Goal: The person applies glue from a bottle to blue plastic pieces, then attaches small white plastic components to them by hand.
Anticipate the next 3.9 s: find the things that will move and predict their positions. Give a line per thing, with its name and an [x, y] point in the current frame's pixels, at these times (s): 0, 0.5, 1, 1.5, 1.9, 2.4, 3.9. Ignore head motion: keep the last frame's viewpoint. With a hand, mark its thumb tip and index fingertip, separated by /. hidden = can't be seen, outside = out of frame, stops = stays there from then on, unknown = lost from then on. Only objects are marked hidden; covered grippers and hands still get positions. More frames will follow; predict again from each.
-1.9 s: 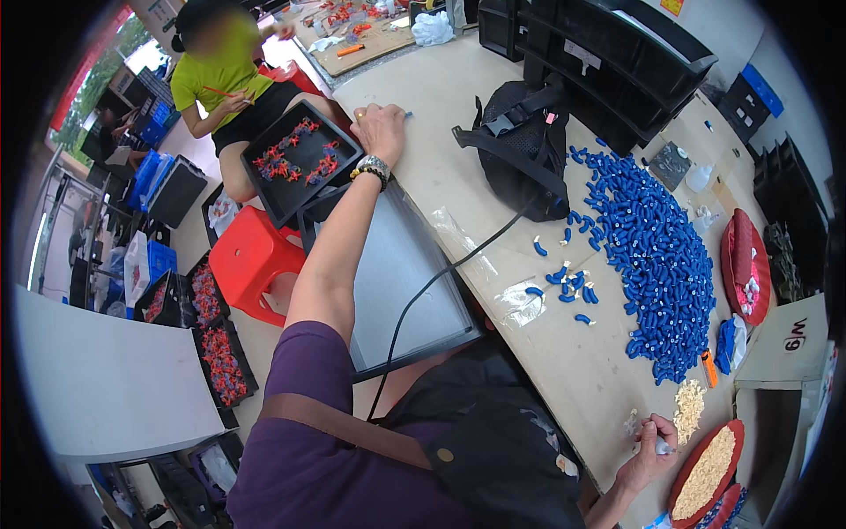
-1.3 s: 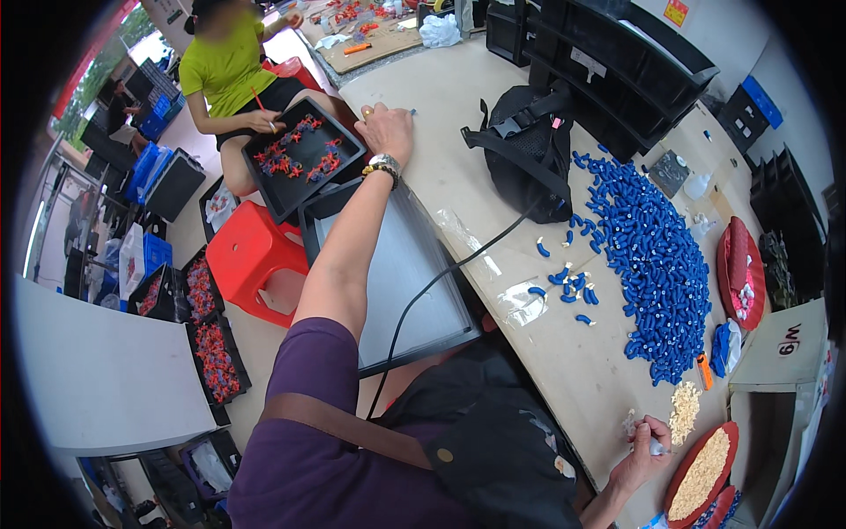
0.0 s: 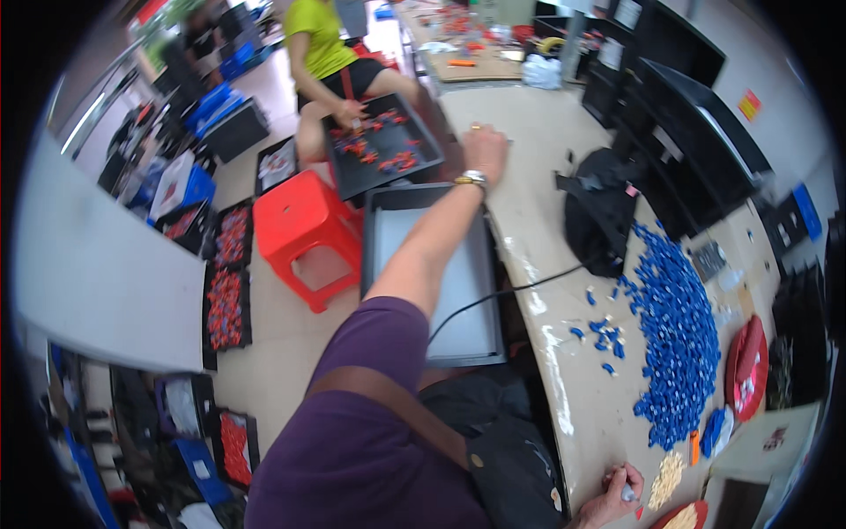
white glue bottle with needle tip: [628, 493] [633, 489] [625, 492] [623, 489] [621, 493] [626, 497] [663, 517]
left hand: [501, 144]/[498, 147] [505, 143]/[504, 145] [505, 147]/[501, 150] [503, 139]/[496, 140] [506, 148]/[498, 150] [511, 140]/[499, 133] [629, 389]/[643, 388]
right hand: [619, 470]/[624, 466] [629, 466]/[631, 465] [619, 469]/[621, 468] [617, 466]/[619, 465] [615, 470]/[617, 469] [622, 472]/[627, 468] [659, 496]/[662, 493]

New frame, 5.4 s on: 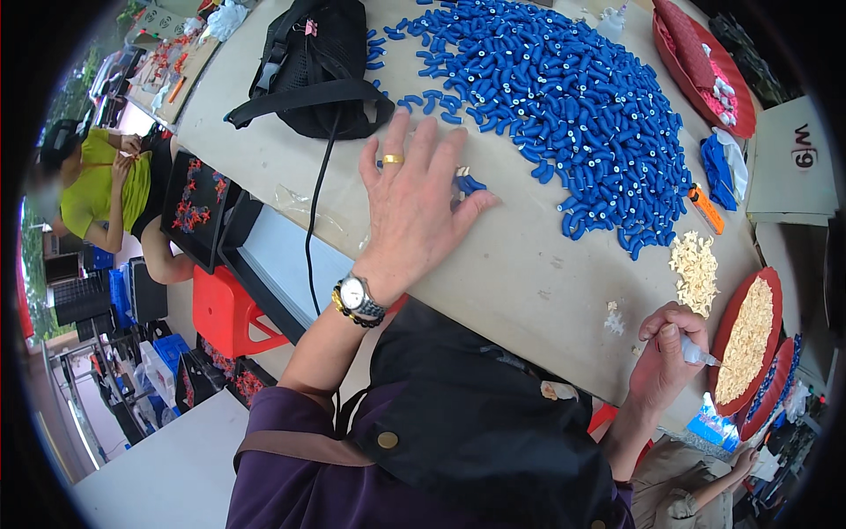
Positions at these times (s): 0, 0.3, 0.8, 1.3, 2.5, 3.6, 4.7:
white glue bottle with needle tip: [691, 350] [691, 353] [690, 358] [693, 360] [670, 351] [702, 354] [675, 341]
curved blue plastic piece: hidden hidden hidden hidden [583, 248] [573, 298] [585, 303]
small cream-white plastic component: hidden hidden hidden hidden hidden [682, 328] [637, 319]
small bunch of blue pieces with white tips: [465, 184] [465, 174] [460, 182] [428, 166] [425, 179] stops
left hand: [483, 194]/[465, 137] [474, 190]/[469, 149] [478, 187]/[474, 161] [447, 160]/[445, 150] [563, 250]/[571, 236] [573, 299]/[578, 292] [582, 306]/[586, 300]
right hand: [666, 326]/[669, 317] [665, 327]/[670, 319] [664, 331]/[670, 324] [669, 331]/[674, 325] [643, 345]/[677, 317] [685, 329]/[694, 327] [647, 316]/[650, 316]

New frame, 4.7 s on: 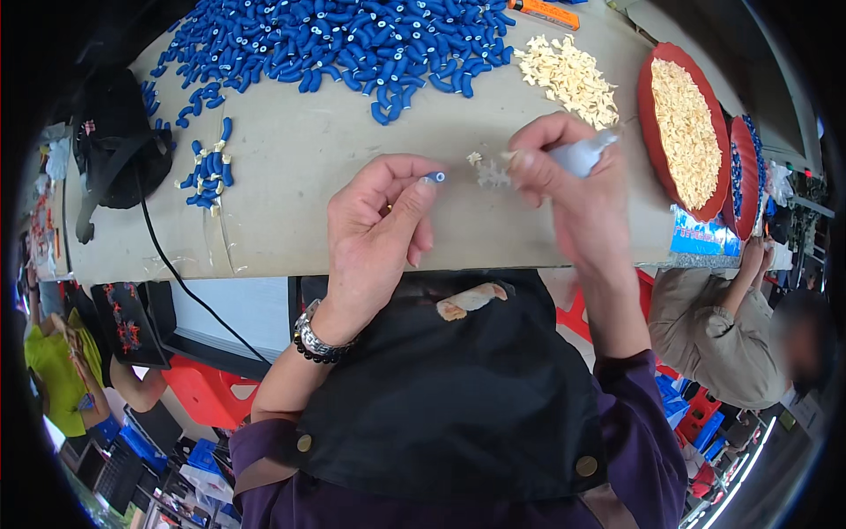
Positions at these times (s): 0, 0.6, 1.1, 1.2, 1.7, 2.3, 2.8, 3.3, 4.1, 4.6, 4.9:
white glue bottle with needle tip: [576, 157] [516, 168] [509, 171] [509, 172] [511, 172] [520, 172] [509, 173] [511, 173] [519, 179] stops
curved blue plastic piece: [435, 177] [434, 180] [430, 189] [430, 187] [429, 181] [432, 188] [432, 194] [437, 200] [435, 205] [432, 210] [435, 214]
small cream-white plastic component: [508, 157] [451, 176] [444, 184] [444, 184] [443, 177] [452, 188] [447, 191] [448, 195] [452, 201] [451, 206] [451, 209]
left hand: [430, 183]/[436, 173] [432, 190]/[432, 180] [429, 197]/[426, 189] [430, 198]/[425, 188] [425, 190]/[426, 176] [417, 182]/[432, 184] [418, 182]/[432, 190] [424, 191]/[434, 195] [416, 185]/[430, 204] [415, 185]/[434, 207] [420, 187]/[435, 209]
right hand: [518, 147]/[523, 146] [461, 171]/[463, 173] [455, 173]/[459, 180] [455, 174]/[458, 181] [453, 173]/[459, 179] [462, 185]/[465, 189] [457, 188]/[460, 191] [458, 193]/[464, 195] [461, 194]/[462, 195] [460, 201]/[464, 200] [458, 205]/[462, 204]

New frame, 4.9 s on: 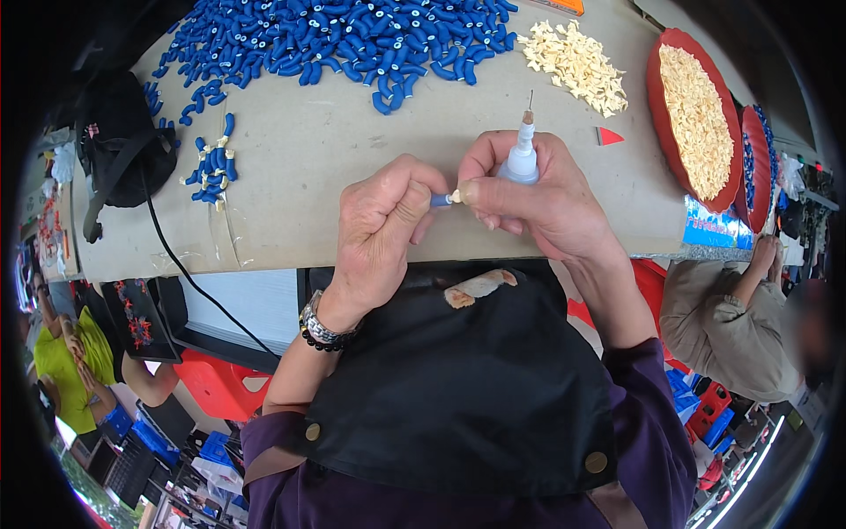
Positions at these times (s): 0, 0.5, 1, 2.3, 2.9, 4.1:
curved blue plastic piece: [440, 201] [435, 195] [435, 171] [433, 172] [432, 181] [440, 180]
small cream-white plastic component: [456, 196] [451, 191] [453, 169] [454, 172] [455, 182] [461, 179]
left hand: [424, 174]/[440, 196] [422, 167]/[440, 200] [417, 163]/[429, 158] [421, 175]/[431, 157] [418, 181]/[426, 164] [428, 185]/[431, 170]
right hand: [464, 191]/[468, 190] [457, 186]/[461, 186] [463, 166]/[465, 171] [458, 168]/[463, 165] [457, 178]/[458, 164] [456, 176]/[465, 163]

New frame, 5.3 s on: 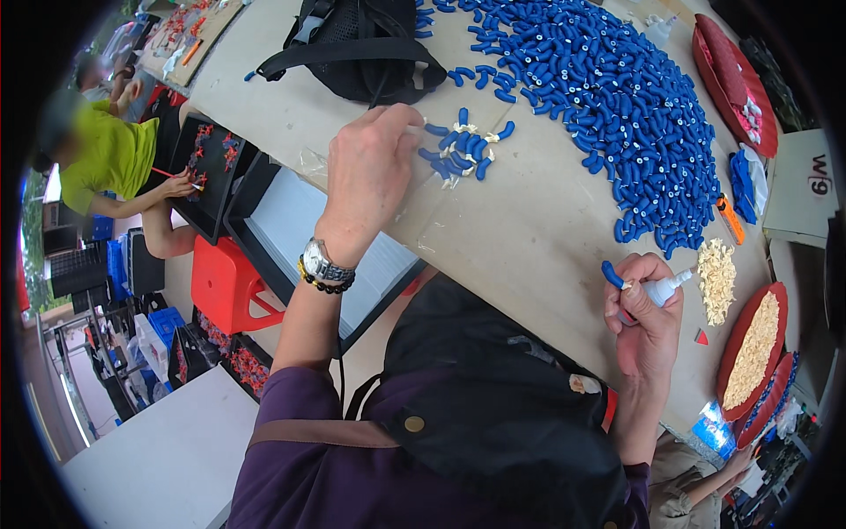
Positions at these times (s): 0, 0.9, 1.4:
blue piece with white tip: [434, 130] [504, 142] [580, 228]
left hand: [408, 136]/[413, 127] [495, 148]/[500, 130] [567, 214]/[584, 214]

